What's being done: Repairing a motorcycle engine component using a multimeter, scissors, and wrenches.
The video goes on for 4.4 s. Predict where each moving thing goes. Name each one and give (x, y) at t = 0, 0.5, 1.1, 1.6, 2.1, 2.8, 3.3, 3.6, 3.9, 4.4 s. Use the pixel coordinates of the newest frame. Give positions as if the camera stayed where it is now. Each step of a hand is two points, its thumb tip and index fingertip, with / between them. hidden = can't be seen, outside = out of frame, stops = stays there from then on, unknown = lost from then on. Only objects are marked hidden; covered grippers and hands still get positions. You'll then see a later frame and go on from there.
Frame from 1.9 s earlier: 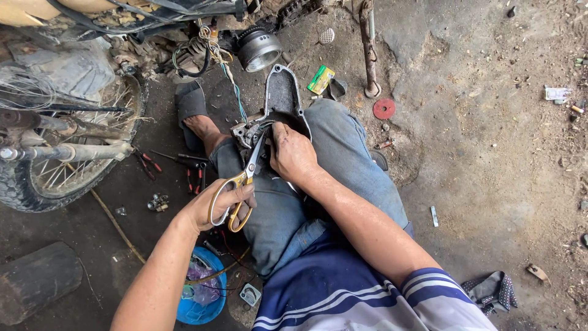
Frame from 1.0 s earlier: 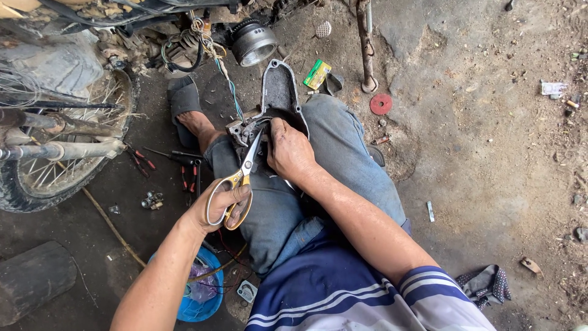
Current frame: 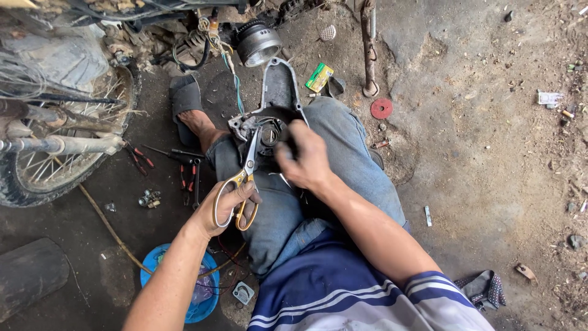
yellow-handled scissors: (245, 178) (246, 196) (203, 277) (233, 260) (259, 246) (259, 246) hidden hidden hidden hidden
dark metal engine cover: (273, 120) (270, 125) (275, 94) (308, 83) (334, 75) (310, 76) (285, 75) (331, 74) (309, 94) (299, 107)
small green, white and red box: hidden hidden hidden (232, 182) (242, 199) (264, 249) (199, 301) (227, 223) (231, 229) (250, 235)
left hand: (251, 181)/(257, 200) (254, 204)/(260, 214) (218, 283)/(220, 288) (274, 292)/(271, 290) (237, 216)/(231, 202) (253, 264)/(251, 257) outside/(158, 311) (171, 285)/(141, 249) (194, 272)/(173, 234) (235, 252)/(218, 221)
right hand: (283, 144)/(287, 138) (279, 100)/(290, 95) (292, 53)/(305, 60) unknown

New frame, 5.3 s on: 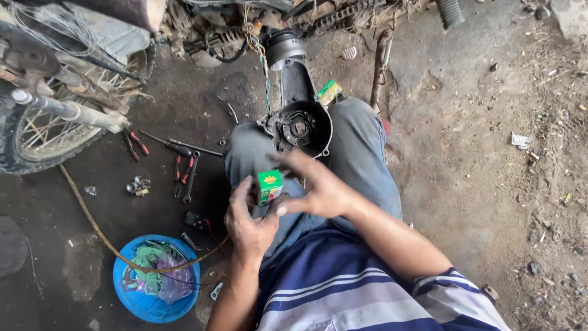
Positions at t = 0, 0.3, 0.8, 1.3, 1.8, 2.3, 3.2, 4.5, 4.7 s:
small green, white and red box: (269, 187) (284, 153) (293, 170) (306, 150) (332, 138) (321, 158) (391, 145) (423, 186) (423, 186)
left hand: (290, 199)/(249, 178) (270, 171)/(265, 153) (274, 171)/(277, 154) (279, 154)/(283, 145) (324, 159)/(322, 164) (289, 156)/(292, 140) (320, 162)/(332, 153) (329, 167)/(318, 154) (316, 170)/(309, 161)
right hand: (277, 217)/(271, 156) (284, 165)/(277, 134) (286, 181)/(292, 161) (310, 173)/(325, 129) (357, 96)/(322, 121) (329, 171)/(323, 148) (408, 131)/(408, 129) (328, 178)/(332, 150) (318, 179)/(324, 161)

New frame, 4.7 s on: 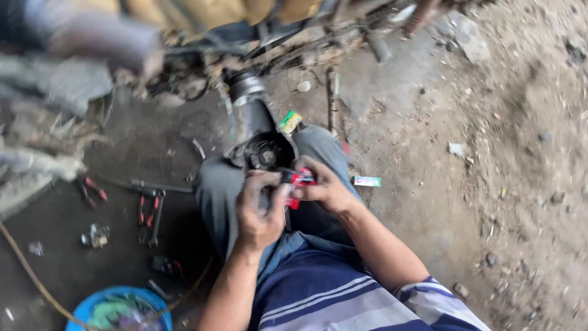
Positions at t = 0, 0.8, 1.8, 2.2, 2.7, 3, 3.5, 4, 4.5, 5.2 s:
yellow-handled scissors: hidden (215, 304) (233, 247) (241, 224) (244, 228) (238, 241) hidden hidden hidden (255, 285)
red and black plastic wrapper: (292, 185) (299, 202) (299, 134) (234, 177) (232, 215) (245, 203) (252, 196) (260, 192) (376, 133) hidden
printed strip of wrapper: hidden hidden hidden hidden (213, 210) (143, 249) stops
small blue coil with wire lead: hidden hidden hidden hidden hidden hidden (261, 203) (268, 203) (267, 208) (276, 202)
left hand: (287, 183)/(280, 176) (323, 249)/(323, 255) unknown
right hand: (293, 193)/(296, 177) (314, 195)/(295, 174) (288, 152)/(299, 128) (236, 203)/(230, 178) (249, 247)/(227, 226) (245, 218)/(246, 201) (259, 196)/(259, 191) (269, 190)/(273, 184) (368, 139)/(378, 124) (284, 199)/(277, 193)

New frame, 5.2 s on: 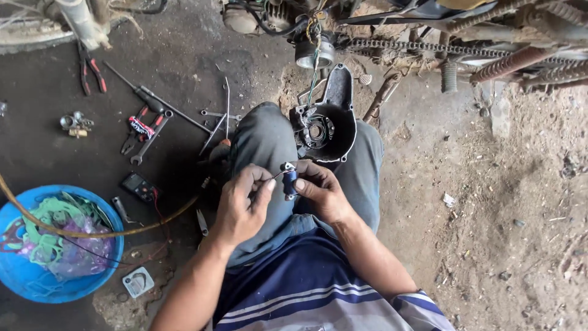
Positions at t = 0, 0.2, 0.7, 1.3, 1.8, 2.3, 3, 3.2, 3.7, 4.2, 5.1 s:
yellow-handled scissors: (203, 226) (203, 226) (203, 226) (203, 226) (210, 229) (253, 213) (257, 218) (257, 225) (259, 223) (247, 237) (236, 228)
small blue coil with wire lead: (289, 181) (291, 192) (265, 193) (290, 180) (269, 182) (282, 189) (277, 202) (278, 202) (280, 202) (257, 207) (269, 213)
left hand: (274, 180)/(271, 178) (267, 179)/(266, 177) (231, 199)/(222, 202) (212, 264)/(205, 268) (208, 249)/(194, 239) (243, 233)/(232, 212) (251, 244)/(244, 237) (261, 250)/(248, 258) (251, 246)/(248, 236) (250, 254)/(239, 262) (229, 250)/(220, 234)
right hand: (295, 182)/(289, 172) (301, 191)/(290, 184) (257, 203)/(259, 204) (293, 185)/(286, 181) (273, 179)/(274, 183) (266, 198)/(266, 197) (263, 194)/(259, 193) (255, 184)/(256, 188) (264, 198)/(268, 198) (262, 205)/(270, 204) (248, 215)/(243, 209)

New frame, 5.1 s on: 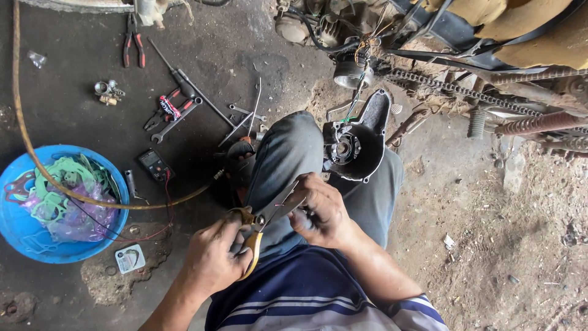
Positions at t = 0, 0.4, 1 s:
yellow-handled scissors: (260, 222) (265, 236) (253, 243)
left hand: (251, 243)/(247, 225) (264, 258)/(258, 250) (252, 265)/(247, 257)
right hand: (288, 212)/(285, 205) (288, 207)/(287, 210) (287, 222)/(294, 222)

